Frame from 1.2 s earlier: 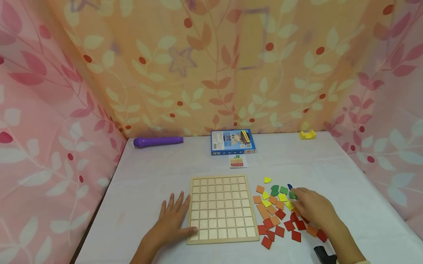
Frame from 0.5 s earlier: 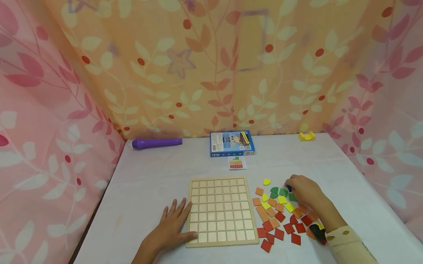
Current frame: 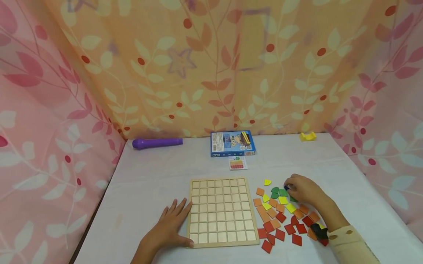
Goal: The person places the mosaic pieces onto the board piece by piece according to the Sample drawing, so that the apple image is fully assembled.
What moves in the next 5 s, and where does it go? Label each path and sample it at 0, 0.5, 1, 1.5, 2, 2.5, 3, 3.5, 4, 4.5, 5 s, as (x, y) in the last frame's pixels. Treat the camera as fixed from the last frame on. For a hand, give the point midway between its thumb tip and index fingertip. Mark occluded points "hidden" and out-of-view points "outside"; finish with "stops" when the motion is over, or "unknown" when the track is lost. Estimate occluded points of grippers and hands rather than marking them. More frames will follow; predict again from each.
dark blue semicircle piece: (288, 187) (288, 185) (266, 186) (233, 189) (214, 191) stops
right hand: (287, 192) (287, 191) (264, 190) (231, 193) (213, 195) (209, 194) (210, 194) (245, 187) (275, 191) stops

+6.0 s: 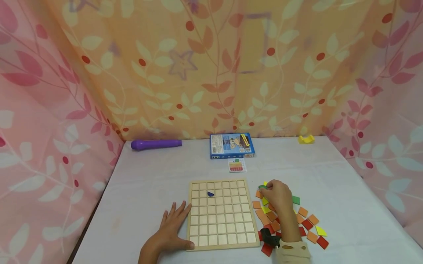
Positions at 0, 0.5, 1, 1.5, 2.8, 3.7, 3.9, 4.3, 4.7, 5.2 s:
green quarter-circle piece: (263, 187) (241, 182) (224, 185) (218, 185) stops
green square piece: (283, 193) (283, 193) (283, 193) (283, 193) (283, 193) (279, 188) (271, 186) (253, 185) (241, 185) (230, 184)
right hand: (263, 191) (241, 185) (224, 188) (219, 188) (288, 191) (279, 190) (270, 188) (252, 187) (240, 187) (229, 186)

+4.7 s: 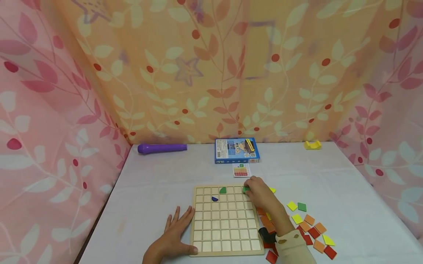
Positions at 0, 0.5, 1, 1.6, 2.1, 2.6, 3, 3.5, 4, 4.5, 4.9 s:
green square piece: (245, 190) (234, 189) (230, 189) stops
green quarter-circle piece: (279, 206) (279, 206) (279, 206) (279, 206) (279, 206) (279, 206) (279, 206) (277, 203) (274, 200) (278, 199) (274, 197)
right hand: (244, 192) (233, 191) (229, 192) (233, 200) (269, 207) (290, 214) (280, 211) (278, 207) (274, 208) (274, 204) (270, 201)

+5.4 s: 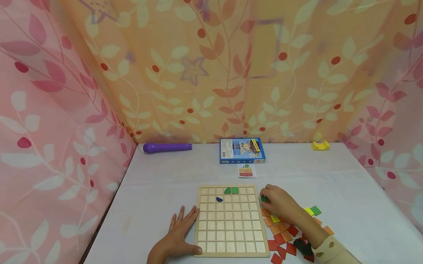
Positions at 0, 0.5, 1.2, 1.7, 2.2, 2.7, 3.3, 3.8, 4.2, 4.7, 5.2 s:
green quarter-circle piece: (264, 199) (245, 197) (235, 196) stops
green square piece: (316, 210) (316, 210) (316, 210) (316, 210) (316, 209) (316, 208) (309, 203) (291, 200) (273, 198) (241, 197) (230, 195)
right hand: (260, 203) (242, 202) (231, 200) (233, 202) (278, 202) (314, 213) (307, 208) (288, 205) (270, 203) (240, 200) (229, 199)

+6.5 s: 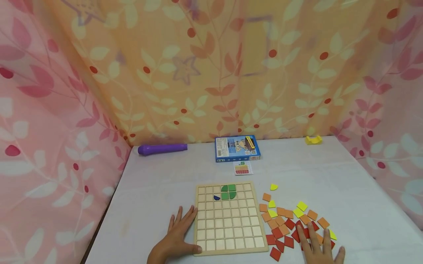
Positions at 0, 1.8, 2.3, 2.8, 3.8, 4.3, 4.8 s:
yellow quarter-circle piece: (332, 235) (329, 231) (313, 227) (309, 227) (300, 225) (303, 243) (299, 239)
red square piece: (306, 247) (306, 247) (306, 247) (305, 243) (294, 233) (294, 233) (291, 231)

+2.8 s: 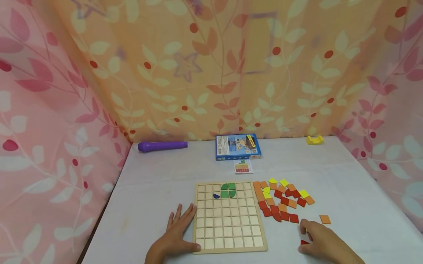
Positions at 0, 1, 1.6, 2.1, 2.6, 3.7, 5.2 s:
yellow quarter-circle piece: (309, 227) (300, 226) (303, 244) (299, 239) (283, 231) (278, 232) (275, 231)
red square piece: (304, 243) (293, 233) (293, 233) (290, 231) (275, 227) (269, 224) (269, 224)
right hand: (298, 244) (296, 227) (294, 233) (299, 244) (282, 235) (279, 240) (272, 235)

